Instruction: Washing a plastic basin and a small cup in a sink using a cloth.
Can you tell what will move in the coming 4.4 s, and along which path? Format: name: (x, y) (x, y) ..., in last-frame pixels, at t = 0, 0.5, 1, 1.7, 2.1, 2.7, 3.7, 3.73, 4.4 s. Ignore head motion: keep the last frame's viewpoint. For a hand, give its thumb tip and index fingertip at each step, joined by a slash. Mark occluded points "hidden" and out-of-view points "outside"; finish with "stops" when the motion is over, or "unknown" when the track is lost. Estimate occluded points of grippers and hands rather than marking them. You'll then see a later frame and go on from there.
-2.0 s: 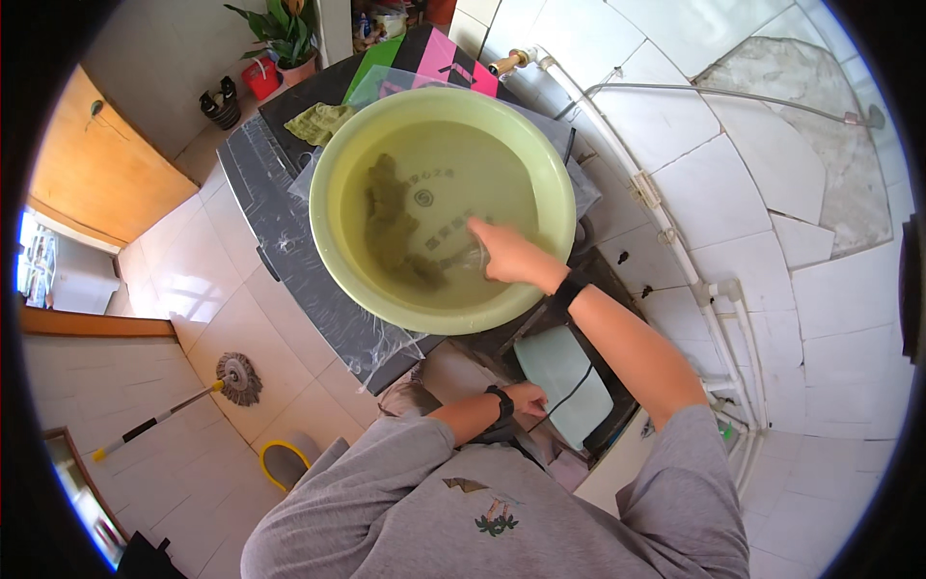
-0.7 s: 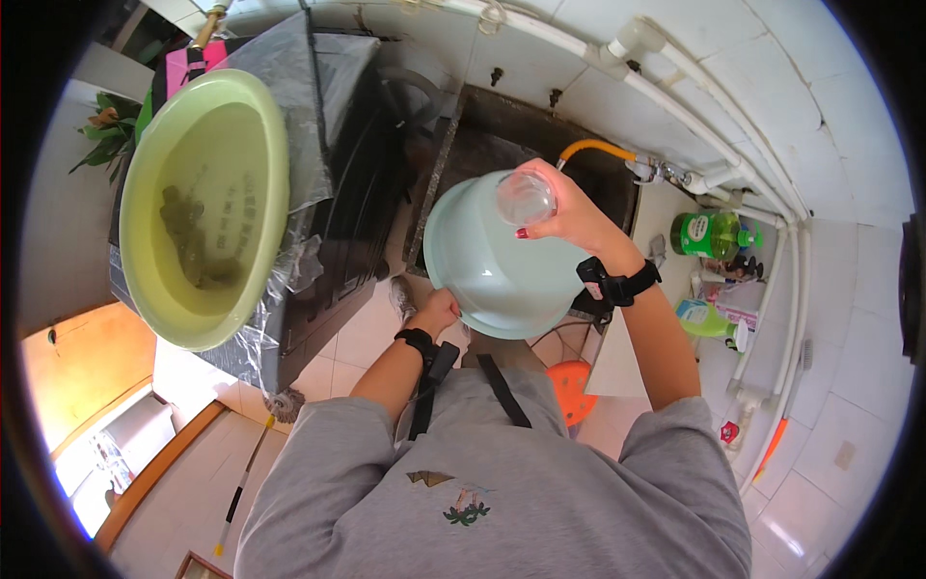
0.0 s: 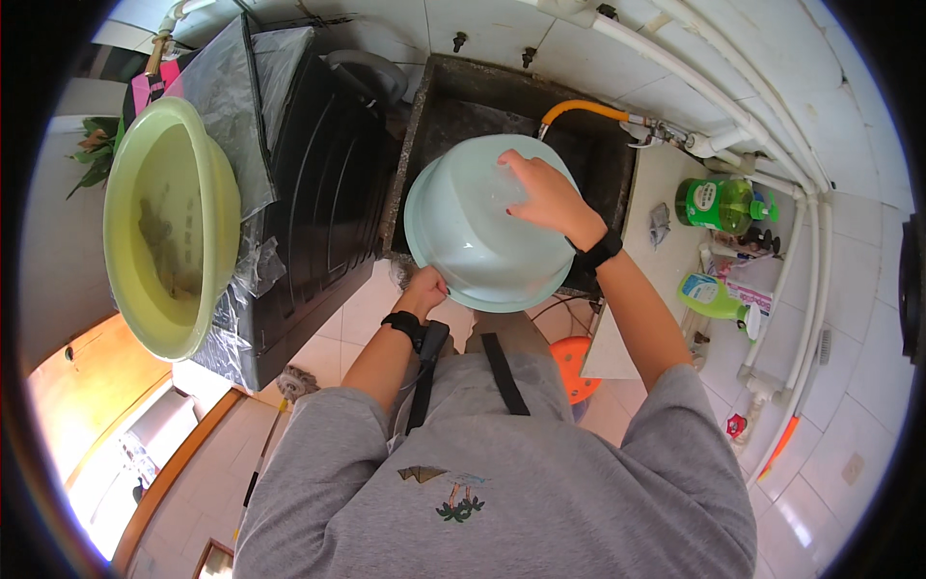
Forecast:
pale blue plastic basin: (489, 224) (474, 223) (479, 226) (502, 241) (512, 239) (482, 263) (477, 200) (479, 200) (477, 218)
small clear plastic cup: (508, 185) (523, 186) (417, 137) (209, 206) (178, 245) (158, 268) (534, 186) (533, 187) (561, 208)
left hand: (436, 286)/(439, 270) (418, 292)/(421, 280) (437, 287)/(439, 278) (471, 273)/(472, 266) (477, 272)/(480, 264) (453, 278)/(456, 274) (462, 264)/(472, 241) (460, 265)/(470, 241) (431, 287)/(438, 263)
right hand: (512, 206)/(502, 171) (538, 198)/(524, 173) (421, 181)/(427, 121) (219, 205)/(196, 201) (197, 282)/(174, 244) (182, 308)/(143, 252) (533, 208)/(539, 180) (534, 208)/(540, 180) (569, 228)/(563, 197)

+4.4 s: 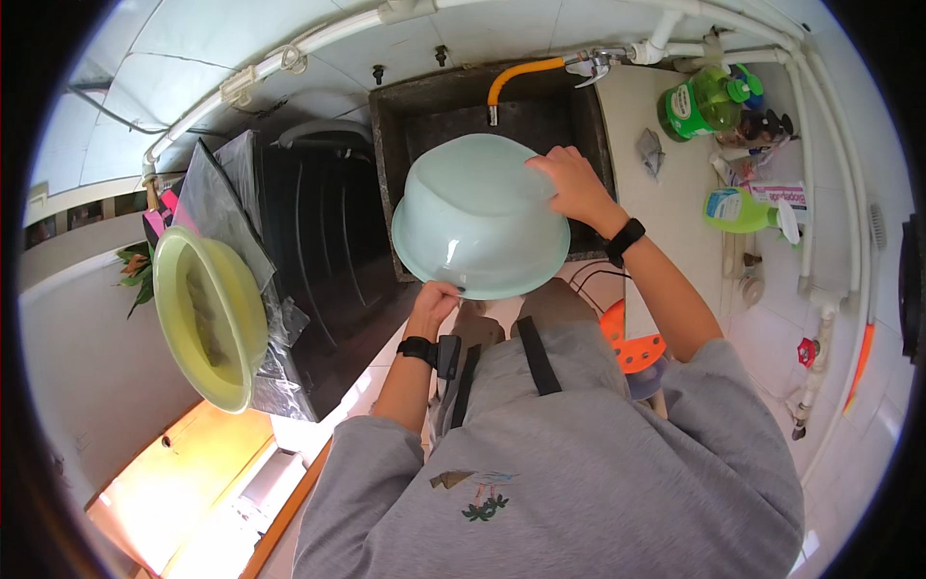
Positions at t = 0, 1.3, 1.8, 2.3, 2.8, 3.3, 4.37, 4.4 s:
pale blue plastic basin: (480, 216) hidden (428, 201) (457, 205) (438, 186) (396, 186) (429, 206) (431, 201)
small clear plastic cup: (538, 179) (649, 198) (656, 200) (626, 167) (148, 390) (204, 346) (233, 269) (268, 238)
right hand: (554, 195)/(534, 168) (637, 220)/(632, 183) (641, 226)/(644, 187) (609, 201)/(620, 143) (235, 291)/(193, 270) (264, 293)/(242, 287) (341, 236)/(314, 188) (367, 215)/(341, 168)

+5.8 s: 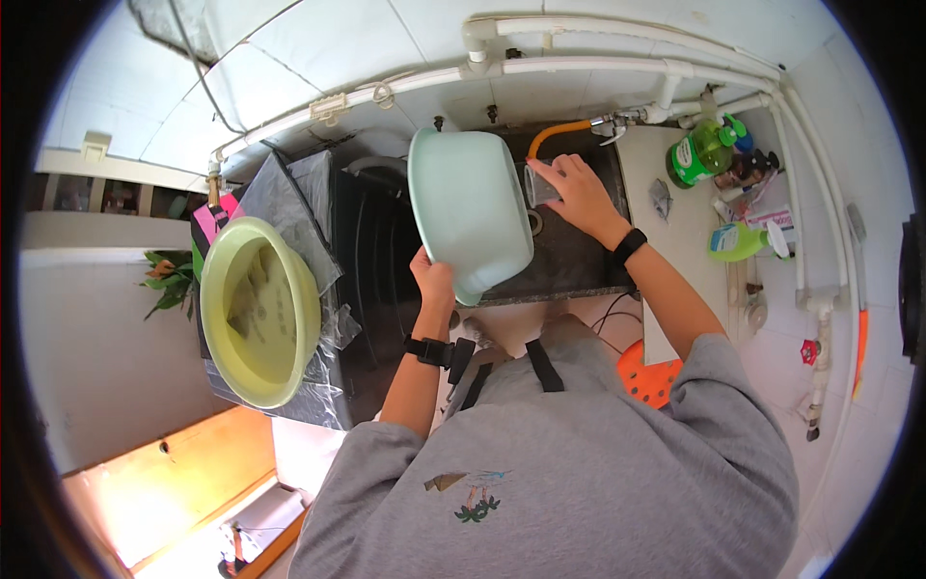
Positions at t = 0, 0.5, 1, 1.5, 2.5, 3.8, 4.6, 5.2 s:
pale blue plastic basin: (469, 213) (458, 211) (443, 229) (456, 222) (523, 257) (499, 226) (551, 231) (564, 223)
small clear plastic cup: (543, 184) (536, 219) (654, 240) (684, 288) (734, 287) stops
left hand: (449, 259)/(450, 241) (422, 283)/(420, 255) (391, 329)/(378, 279) (414, 330)/(399, 279) (487, 322)/(499, 315) (481, 294)/(458, 284) (491, 215)/(484, 207) (525, 183)/(527, 181)
right hand: (551, 200)/(536, 161) (538, 223)/(537, 187) (645, 242)/(666, 242) (670, 264)/(696, 273) (621, 218)/(599, 239) (617, 150)/(624, 142) (598, 271)/(598, 268) (598, 278)/(599, 276)

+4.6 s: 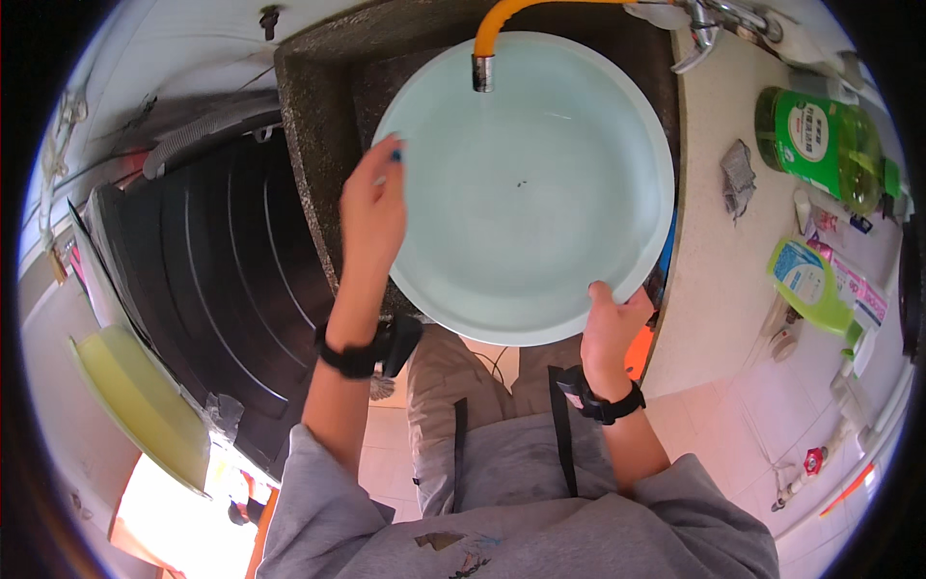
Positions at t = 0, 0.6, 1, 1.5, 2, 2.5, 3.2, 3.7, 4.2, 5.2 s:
pale blue plastic basin: (524, 188) (549, 181) (552, 178) (564, 234) (582, 208) (487, 270) (351, 182) (405, 167) (422, 137) (554, 206)
left hand: (403, 169)/(394, 147) (479, 86)/(483, 83) (417, 143)/(402, 116) (397, 217)/(408, 195) (454, 199)/(454, 164) (317, 273)/(313, 251) (363, 370)/(322, 368) (325, 306)/(306, 287) (349, 255)/(332, 245) (422, 270)/(425, 250)
right hand: (600, 283)/(601, 271) (598, 301)/(600, 294) (592, 303)/(588, 309) (674, 269)/(671, 266) (580, 371)/(601, 368) (661, 277)/(649, 276) (478, 204)/(467, 194) (546, 187)/(550, 171) (555, 163)/(561, 147) (554, 344)/(571, 313)

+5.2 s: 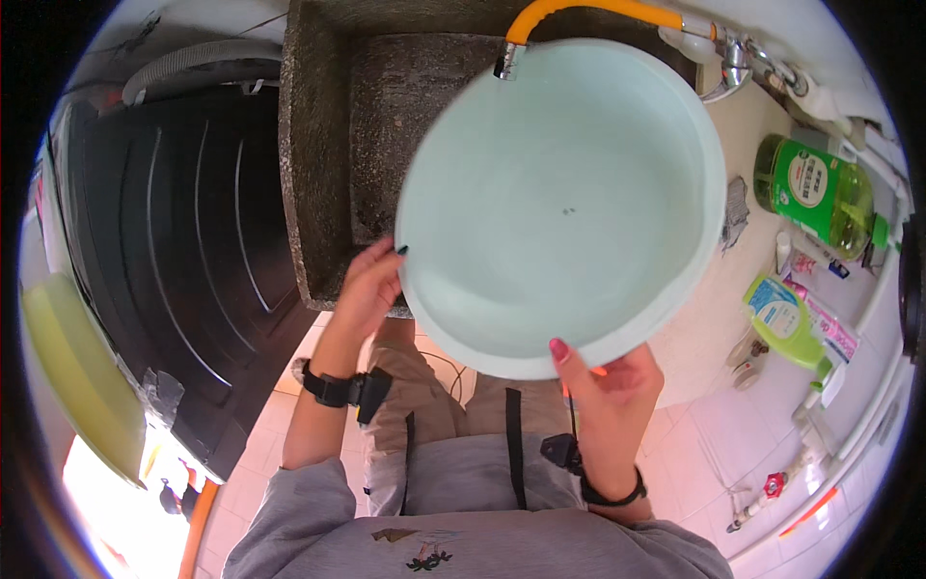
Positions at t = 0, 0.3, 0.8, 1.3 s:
pale blue plastic basin: (560, 208) (578, 229) (423, 254) (380, 199)
left hand: (398, 258)/(403, 238) (440, 301)/(437, 247) (273, 336)/(254, 259) (263, 348)/(177, 294)
right hand: (557, 352)/(576, 321) (506, 397)/(521, 380) (771, 232)/(734, 227) (544, 251)/(521, 232)

